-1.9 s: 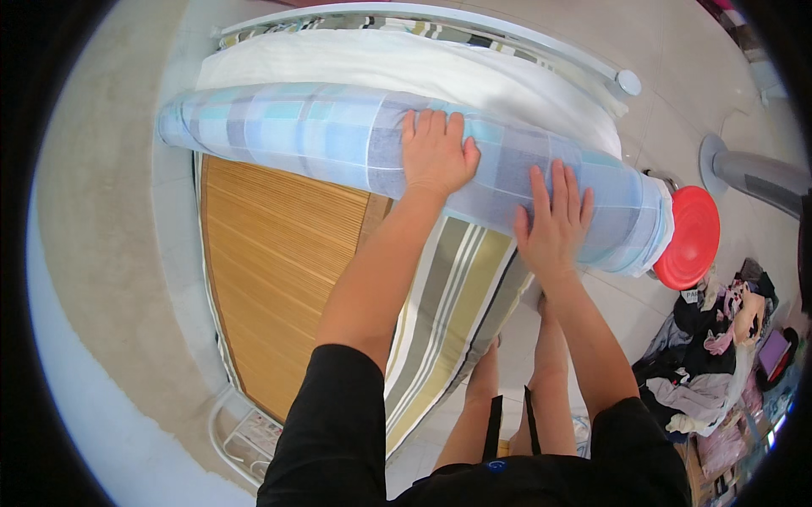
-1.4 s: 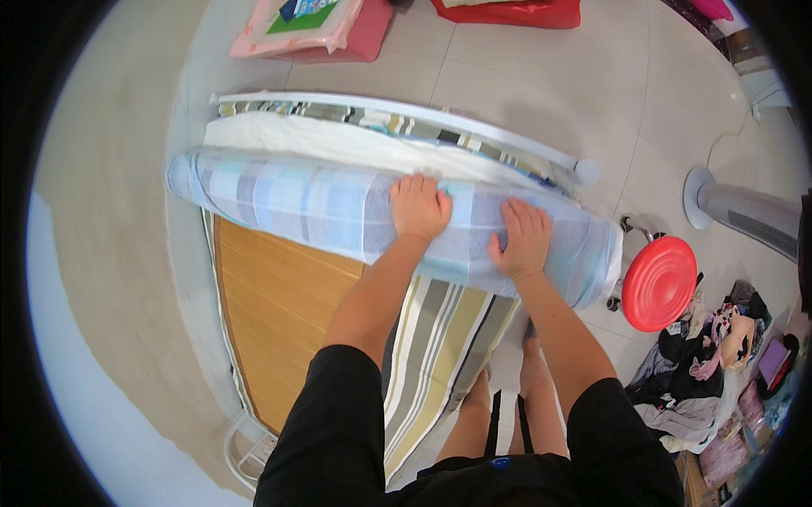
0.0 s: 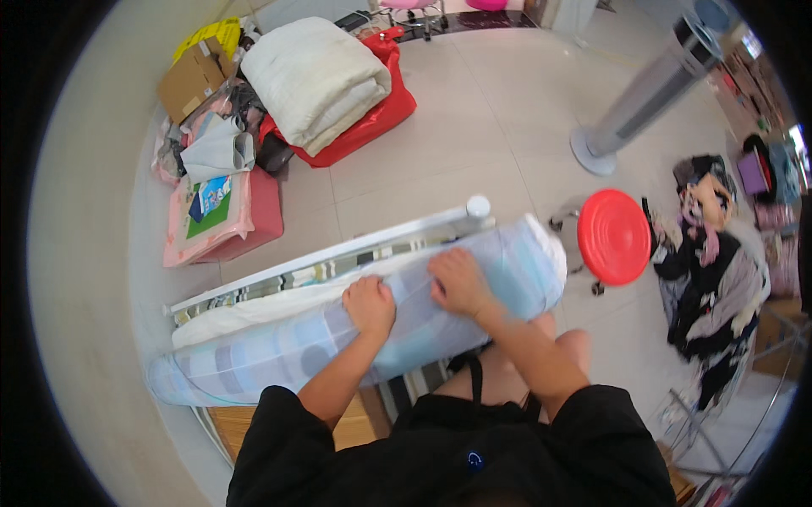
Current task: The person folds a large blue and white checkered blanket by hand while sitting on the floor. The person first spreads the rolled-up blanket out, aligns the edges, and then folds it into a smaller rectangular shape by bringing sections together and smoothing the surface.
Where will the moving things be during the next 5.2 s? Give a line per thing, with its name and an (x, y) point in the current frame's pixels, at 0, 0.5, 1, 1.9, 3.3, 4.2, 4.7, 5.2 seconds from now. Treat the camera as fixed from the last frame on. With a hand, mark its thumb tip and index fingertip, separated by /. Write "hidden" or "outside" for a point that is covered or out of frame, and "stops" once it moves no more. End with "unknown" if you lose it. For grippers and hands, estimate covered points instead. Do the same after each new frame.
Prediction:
blue checkered blanket with white quilt: (368, 327) (328, 344) (330, 333) (331, 324) (330, 298) (329, 301) (336, 305) (376, 315)
left hand: (381, 286)/(379, 281) (383, 310)/(370, 298) (291, 369)/(306, 353) (303, 364)/(311, 369) (308, 348)/(306, 342) (318, 357)/(326, 363) (388, 329)/(382, 325) (412, 310)/(383, 282)
right hand: (435, 287)/(432, 269) (429, 300)/(431, 272) (420, 277)/(421, 251) (414, 264)/(417, 241) (421, 306)/(406, 240) (422, 301)/(409, 234) (422, 306)/(412, 242) (504, 288)/(540, 277)

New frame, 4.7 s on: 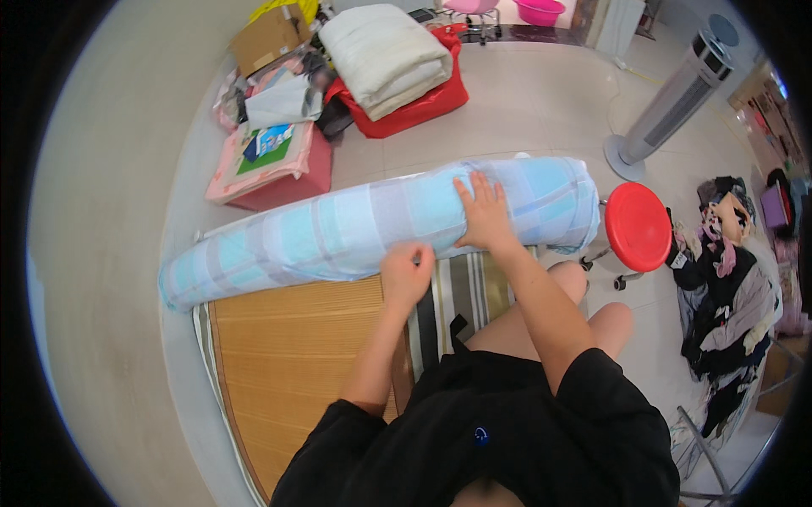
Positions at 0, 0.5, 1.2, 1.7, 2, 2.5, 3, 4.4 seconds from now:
blue checkered blanket with white quilt: (381, 226) (417, 239) (423, 243) (417, 240) (343, 267) (305, 317) (317, 326) (317, 319)
left hand: (428, 251)/(421, 250) (452, 238)/(428, 212) (460, 274)/(466, 210) (446, 307)/(424, 255) (424, 306)/(417, 281) (292, 402)/(263, 368) (295, 371)/(275, 351) (301, 381)/(278, 382)
right hand: (459, 245)/(458, 179) (535, 236)/(569, 231) (578, 224)/(554, 212) (578, 206)/(541, 188) (421, 231)/(421, 185) (291, 367)/(271, 310) (317, 393)/(285, 358) (379, 227)/(377, 217)

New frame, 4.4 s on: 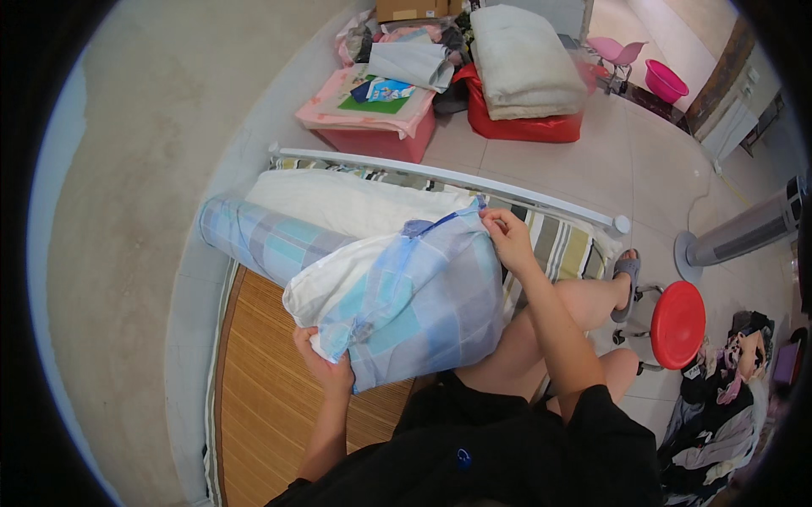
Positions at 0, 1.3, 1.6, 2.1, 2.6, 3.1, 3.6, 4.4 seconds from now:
blue checkered blanket with white quilt: (387, 285) (376, 267) (370, 265) (364, 257) (372, 279) (378, 273) (370, 282) (379, 271)
left hand: (340, 338)/(315, 329) (317, 251)/(307, 247) (303, 245)/(299, 244) (315, 225)/(302, 210) (346, 291)/(327, 266) (349, 287)/(331, 264) (354, 307)/(334, 286) (335, 270)/(322, 261)
right hand: (482, 225)/(483, 216) (496, 295)/(492, 284) (468, 322)/(473, 314) (465, 288)/(479, 260) (452, 174)/(447, 175) (496, 265)/(494, 251) (360, 230)/(356, 218) (445, 190)/(448, 193)

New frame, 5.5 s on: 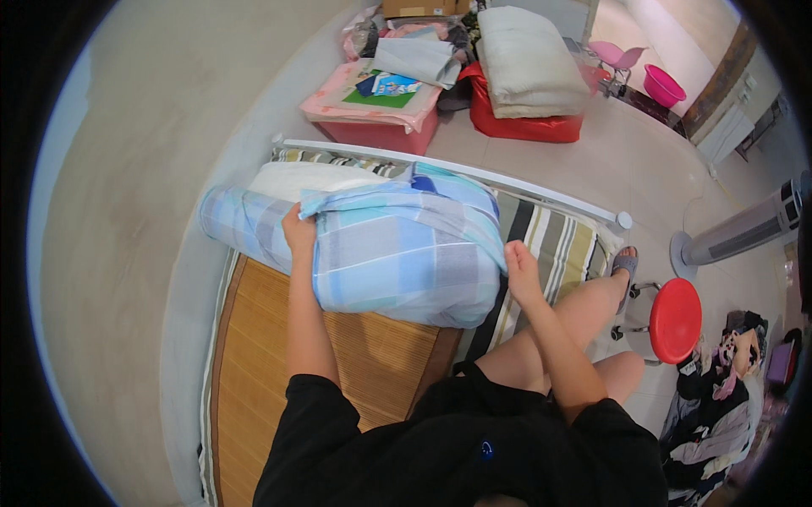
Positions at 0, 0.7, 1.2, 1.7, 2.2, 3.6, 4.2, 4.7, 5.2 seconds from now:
blue checkered blanket with white quilt: (381, 247) (379, 243) (351, 237) (374, 242) (380, 238) (383, 252) (382, 258) (340, 240) (364, 229)
left hand: (308, 208)/(309, 202) (288, 204)/(294, 213) (256, 210)/(264, 217) (292, 199)/(292, 212) (287, 206)/(291, 221) (281, 236)/(290, 227) (279, 232)/(290, 221) (241, 204)/(247, 200) (284, 205)/(287, 200)
right hand: (504, 248)/(501, 256) (477, 312)/(480, 261) (437, 299)/(446, 286) (496, 250)/(490, 231) (488, 258)/(484, 236) (490, 284)/(490, 257) (463, 336)/(476, 307) (438, 286)/(453, 275) (452, 292)/(464, 275)

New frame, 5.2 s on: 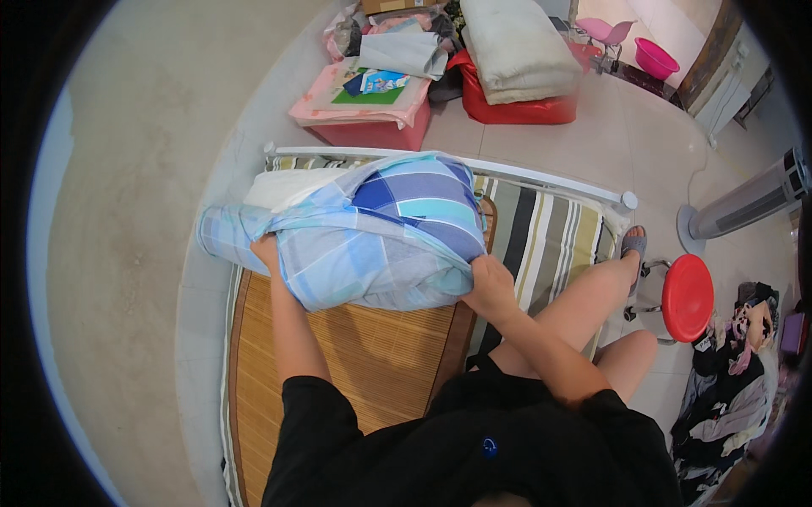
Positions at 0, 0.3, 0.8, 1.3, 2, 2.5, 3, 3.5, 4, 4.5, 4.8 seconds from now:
blue checkered blanket with white quilt: (362, 234) (364, 234) (380, 244) (386, 228) (373, 227) (372, 228) (378, 243) (397, 258) (406, 261) (409, 254) (418, 258)
left hand: (279, 218)/(281, 212) (282, 221)/(278, 215) (314, 209)/(309, 207) (316, 163)/(316, 170) (324, 161)/(328, 166) (326, 156)/(328, 162) (327, 215)/(323, 207) (363, 261)/(358, 274) (370, 229)/(362, 242) (403, 215)/(400, 207) (440, 213)/(435, 206)
right hand: (458, 289)/(469, 271) (451, 278)/(465, 276) (405, 317)/(416, 299) (461, 296)/(469, 301) (403, 316)/(406, 294) (417, 308)/(425, 311) (508, 233)/(510, 221) (498, 192)/(494, 186) (519, 239)/(495, 207) (491, 207)/(483, 201) (519, 236)/(512, 226)

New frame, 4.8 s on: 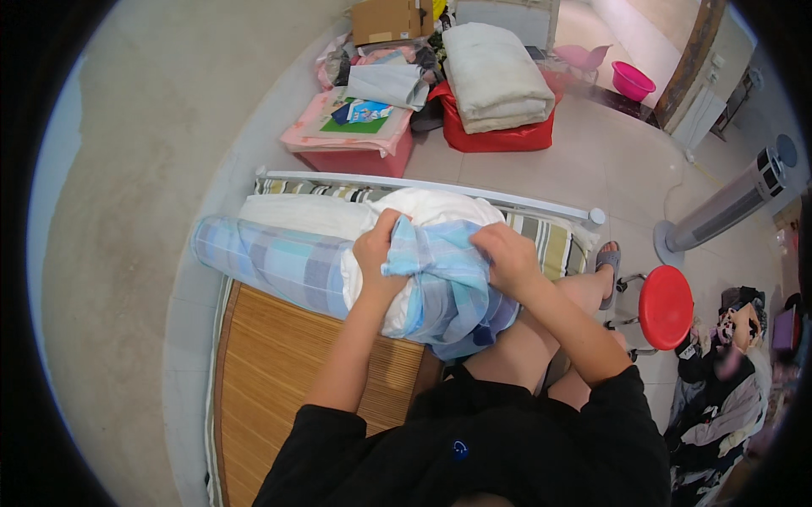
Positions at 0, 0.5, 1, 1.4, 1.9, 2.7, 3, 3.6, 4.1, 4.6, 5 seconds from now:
blue checkered blanket with white quilt: (393, 269) (403, 265) (410, 257) (404, 249) (390, 258) (386, 256) (384, 256) (404, 258) (404, 255) (402, 250) (408, 248)
left hand: (413, 229)/(408, 223) (477, 177)/(471, 172) (530, 164)/(522, 153) (437, 245)/(418, 226) (434, 324)/(410, 317) (367, 280)/(362, 279) (431, 304)/(428, 269) (382, 250)/(386, 240) (465, 279)/(458, 267) (447, 278)/(438, 257) (411, 224)/(396, 200)
right hand: (484, 249)/(477, 239) (513, 295)/(490, 281) (510, 278)/(490, 224) (455, 241)/(445, 196) (409, 204)/(406, 182) (429, 226)/(423, 205) (417, 220)/(411, 209) (422, 225)/(423, 213) (434, 206)/(433, 198) (440, 198)/(439, 189) (442, 206)/(444, 194)

